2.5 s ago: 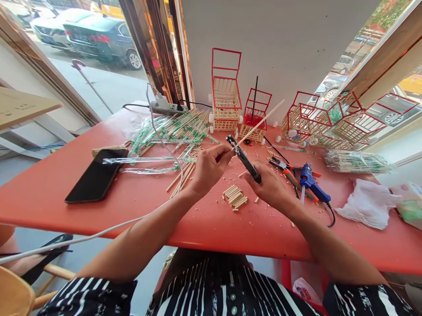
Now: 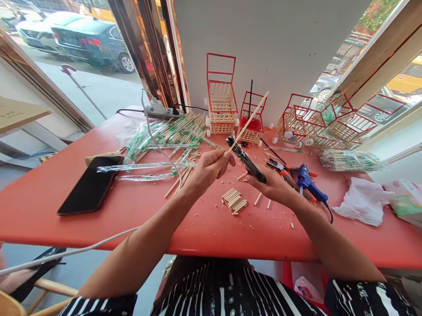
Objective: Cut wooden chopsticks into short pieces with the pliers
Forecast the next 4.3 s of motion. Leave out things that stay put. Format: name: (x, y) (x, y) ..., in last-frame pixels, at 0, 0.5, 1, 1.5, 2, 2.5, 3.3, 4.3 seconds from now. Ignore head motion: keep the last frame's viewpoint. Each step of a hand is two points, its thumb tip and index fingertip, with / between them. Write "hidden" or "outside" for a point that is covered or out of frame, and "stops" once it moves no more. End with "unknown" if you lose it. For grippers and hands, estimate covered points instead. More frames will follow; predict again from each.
long wooden chopstick: (249, 122) (252, 119) (252, 126) (255, 134) (258, 134) (256, 133) (254, 134) (252, 136)

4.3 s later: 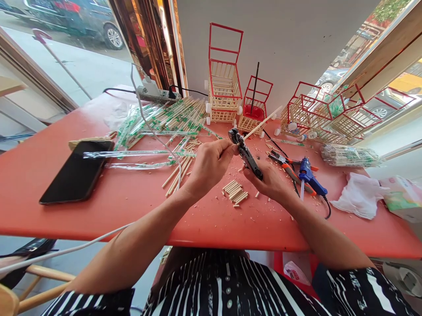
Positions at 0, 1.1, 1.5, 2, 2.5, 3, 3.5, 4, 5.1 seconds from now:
black cutting pliers: (245, 154) (244, 155) (244, 155) (244, 155) (243, 157) (243, 156) (261, 142) (259, 143) (255, 143)
long wooden chopstick: (260, 125) (253, 126) (250, 127) (251, 125) (249, 128) hidden hidden hidden hidden
short wooden chopstick piece: hidden hidden hidden hidden hidden hidden (234, 146) (241, 157) hidden
left hand: (235, 146)/(235, 159) (233, 147)/(232, 158) (231, 148)/(231, 159) (232, 147)/(233, 157) (230, 149)/(229, 160) (231, 146)/(229, 158) (241, 147)/(238, 151) (247, 154)/(239, 155) (224, 182)/(227, 185)
right hand: (241, 170)/(249, 176) (241, 169)/(255, 178) (241, 167)/(256, 178) (241, 168)/(255, 179) (239, 169)/(253, 180) (239, 167)/(255, 179) (250, 157)/(254, 172) (244, 161)/(247, 171) (242, 162)/(247, 172)

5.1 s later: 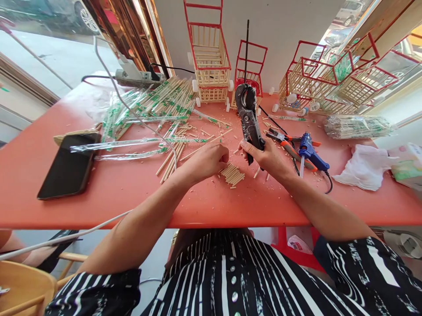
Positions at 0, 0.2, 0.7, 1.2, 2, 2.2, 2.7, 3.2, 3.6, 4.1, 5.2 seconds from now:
left hand: (220, 164)/(223, 167) (220, 165)/(222, 167) (221, 163)/(222, 168) (233, 156)/(231, 159) (222, 165)/(223, 168) (221, 165)/(223, 168) (222, 164)/(222, 168) (221, 164)/(223, 169) (222, 164)/(223, 169) (221, 165)/(223, 168) (224, 164)/(226, 166)

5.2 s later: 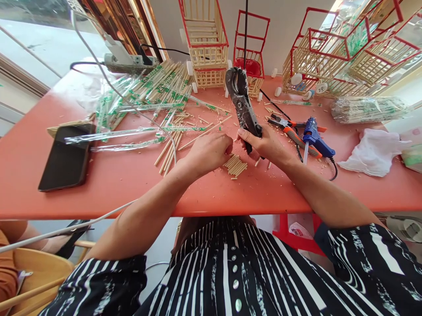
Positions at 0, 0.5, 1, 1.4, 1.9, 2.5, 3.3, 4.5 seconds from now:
black cutting pliers: (243, 105) (242, 105) (246, 103) (248, 102) (243, 105) (253, 98) (250, 99) (250, 100)
short wooden chopstick piece: hidden hidden (234, 133) (236, 134) (237, 136) (236, 127) stops
left hand: (224, 153)/(227, 155) (223, 153)/(226, 156) (237, 137)/(230, 139) (239, 140)/(234, 141) (241, 140)/(235, 144) (246, 130)/(236, 138) (247, 118)/(238, 126) (243, 123)/(236, 121)
right hand: (233, 130)/(240, 141) (232, 130)/(241, 141) (232, 129)/(243, 142) (231, 132)/(244, 140) (232, 133)/(245, 142) (236, 132)/(234, 131) (230, 128)/(244, 140) (232, 132)/(240, 139)

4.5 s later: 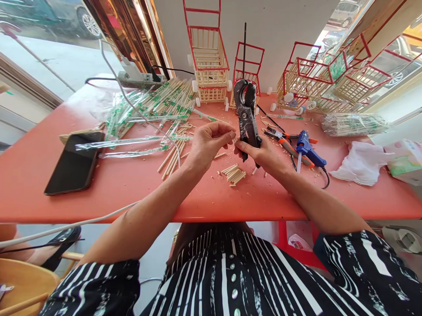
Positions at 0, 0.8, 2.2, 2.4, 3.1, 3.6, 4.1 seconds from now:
black cutting pliers: (247, 115) (251, 112) (243, 120) (241, 123) stops
short wooden chopstick piece: (235, 139) (233, 136) (224, 112) stops
left hand: (240, 135)/(234, 133) (238, 131)/(232, 134) (229, 113)/(224, 121) (228, 111)/(224, 120) (228, 112)/(226, 121) (224, 116)/(224, 121) (222, 118)/(224, 122)
right hand: (230, 142)/(238, 149) (236, 137)/(242, 146) (242, 135)/(243, 149) stops

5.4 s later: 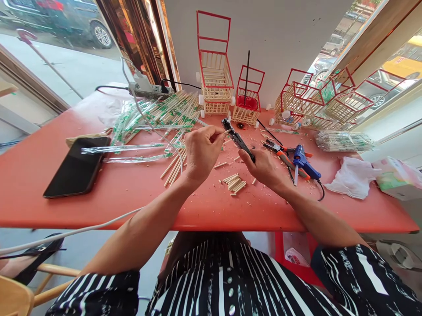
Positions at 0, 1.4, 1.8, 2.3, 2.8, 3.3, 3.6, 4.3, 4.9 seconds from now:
left hand: (224, 134)/(226, 138) (227, 126)/(225, 134) (229, 135)/(230, 137) (229, 132)/(228, 138) (231, 132)/(227, 139) (231, 134)/(227, 140) (231, 136)/(228, 141) (232, 138)/(226, 141) (231, 133)/(224, 140)
right hand: (237, 149)/(249, 165) (239, 149)/(251, 160) (237, 150)/(250, 157) (244, 148)/(245, 162) (243, 149)/(245, 161) (242, 149)/(245, 161) (241, 152)/(253, 162) (237, 152)/(246, 163) (242, 149)/(240, 163)

